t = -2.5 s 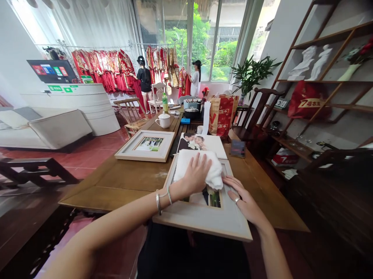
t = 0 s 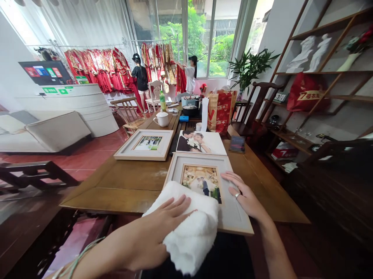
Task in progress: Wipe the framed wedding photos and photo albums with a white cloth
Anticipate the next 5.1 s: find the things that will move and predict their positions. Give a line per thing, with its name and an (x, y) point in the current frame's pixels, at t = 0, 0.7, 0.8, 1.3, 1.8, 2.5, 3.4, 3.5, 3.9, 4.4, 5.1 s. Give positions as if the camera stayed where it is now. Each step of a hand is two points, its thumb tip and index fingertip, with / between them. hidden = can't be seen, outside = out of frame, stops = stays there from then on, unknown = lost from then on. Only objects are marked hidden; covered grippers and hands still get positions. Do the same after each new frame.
white cloth: (185, 221) (221, 231) (221, 231) (197, 167) (200, 168) (207, 212) (203, 217) (202, 217) (195, 169) (196, 214) (195, 192)
left hand: (164, 245)/(197, 215) (214, 271)/(237, 232) (215, 275)/(240, 235) (200, 182)/(212, 167) (200, 181)/(215, 171) (201, 234)/(222, 215) (204, 244)/(223, 212) (205, 242)/(221, 210) (198, 181)/(208, 164) (199, 239)/(212, 208) (197, 209)/(211, 190)

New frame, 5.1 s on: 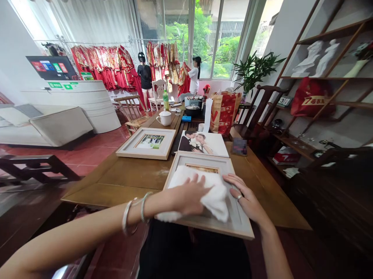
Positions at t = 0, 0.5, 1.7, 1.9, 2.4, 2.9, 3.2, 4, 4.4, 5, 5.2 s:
white cloth: (197, 192) (194, 190) (186, 161) (184, 165) (180, 205) (203, 199) (224, 232) (209, 161) (203, 200) (200, 167) (199, 176)
left hand: (199, 210)/(213, 191) (196, 209)/(210, 183) (184, 174)/(193, 155) (180, 177)/(190, 161) (171, 232)/(189, 194) (200, 220)/(215, 192) (214, 260)/(236, 234) (207, 172)/(223, 164) (205, 216)/(214, 198) (203, 176)/(211, 161) (204, 188)/(210, 172)

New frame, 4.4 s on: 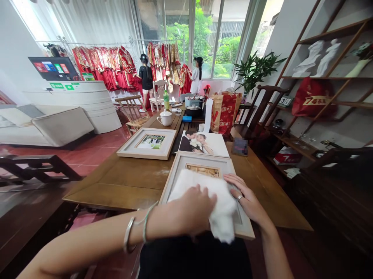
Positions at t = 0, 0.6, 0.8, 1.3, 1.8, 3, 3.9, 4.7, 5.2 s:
white cloth: (204, 199) (201, 167) (200, 175) (199, 197) (192, 190) (197, 225) hidden (180, 215) (218, 219)
left hand: (206, 215)/(214, 198) (203, 176)/(211, 161) (204, 188)/(211, 172) (204, 211)/(211, 188) (193, 207)/(202, 185) (198, 248)/(209, 217) unknown

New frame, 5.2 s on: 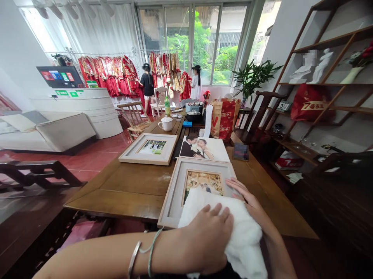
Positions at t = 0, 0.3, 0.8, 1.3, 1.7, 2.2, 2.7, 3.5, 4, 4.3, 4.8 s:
white cloth: (221, 226) (204, 181) (207, 182) (211, 213) (195, 187) (190, 189) (212, 223) (118, 193) stops
left hand: (226, 251)/(233, 217) (206, 193)/(215, 177) (214, 194)/(218, 184) (219, 229)/(225, 204) (198, 201)/(206, 182) (192, 200)/(201, 184) (208, 246)/(226, 221) (113, 203)/(134, 186) (153, 212)/(162, 194) (171, 199)/(170, 191) (174, 196)/(172, 194)
right hand: (233, 194)/(225, 183) (233, 194)/(227, 187) (235, 195)/(228, 186) (235, 194)/(226, 185) (234, 194)/(226, 183) (235, 195)/(227, 184) (233, 194)/(229, 180) (233, 202)/(241, 186) (234, 202)/(241, 187) (234, 203)/(242, 187) (236, 205)/(245, 189)

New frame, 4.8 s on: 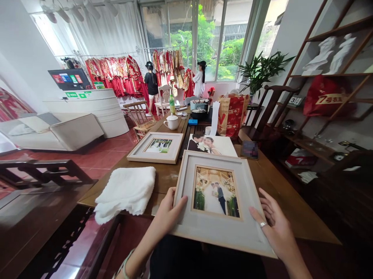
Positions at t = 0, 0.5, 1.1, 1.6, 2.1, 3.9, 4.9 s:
framed wedding photo with golden arch: (217, 194) (216, 197) (169, 135) (153, 138) (155, 140) (158, 141) (158, 141)
white wedding album with couple portrait: (212, 146) (212, 146) (212, 146) (212, 146) (212, 146) (217, 142) (223, 181)
left hand: (186, 196)/(183, 194) (181, 194)/(179, 193) (142, 138)/(140, 140) unknown
right hand: (251, 206)/(260, 189) (255, 226)/(255, 206) (191, 144)/(193, 141) (165, 141)/(170, 141) (167, 144)/(172, 144) (244, 142)/(242, 143) (242, 168)/(248, 160)

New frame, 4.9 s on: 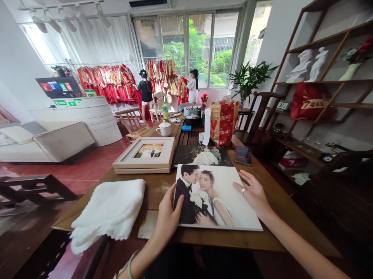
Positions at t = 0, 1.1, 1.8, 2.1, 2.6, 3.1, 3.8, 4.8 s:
white cloth: (111, 210) (111, 210) (110, 207) (140, 195) (192, 181) (193, 224) (184, 225) (195, 211)
white wedding album with couple portrait: (214, 196) (213, 203) (213, 204) (212, 204) (214, 206) (216, 202) stops
left hand: (183, 197)/(179, 184) (187, 221)/(173, 193) (104, 240)/(122, 205) (131, 222)/(144, 207) (197, 199)/(205, 176) (188, 264)/(212, 216) (179, 264)/(206, 215) (198, 247)/(215, 206)
right hand: (234, 182)/(240, 172) (228, 195)/(227, 181) (232, 193)/(229, 180) (234, 193)/(228, 180) (230, 197)/(224, 183) (230, 198)/(225, 184) (230, 198)/(226, 183) (232, 198)/(228, 183)

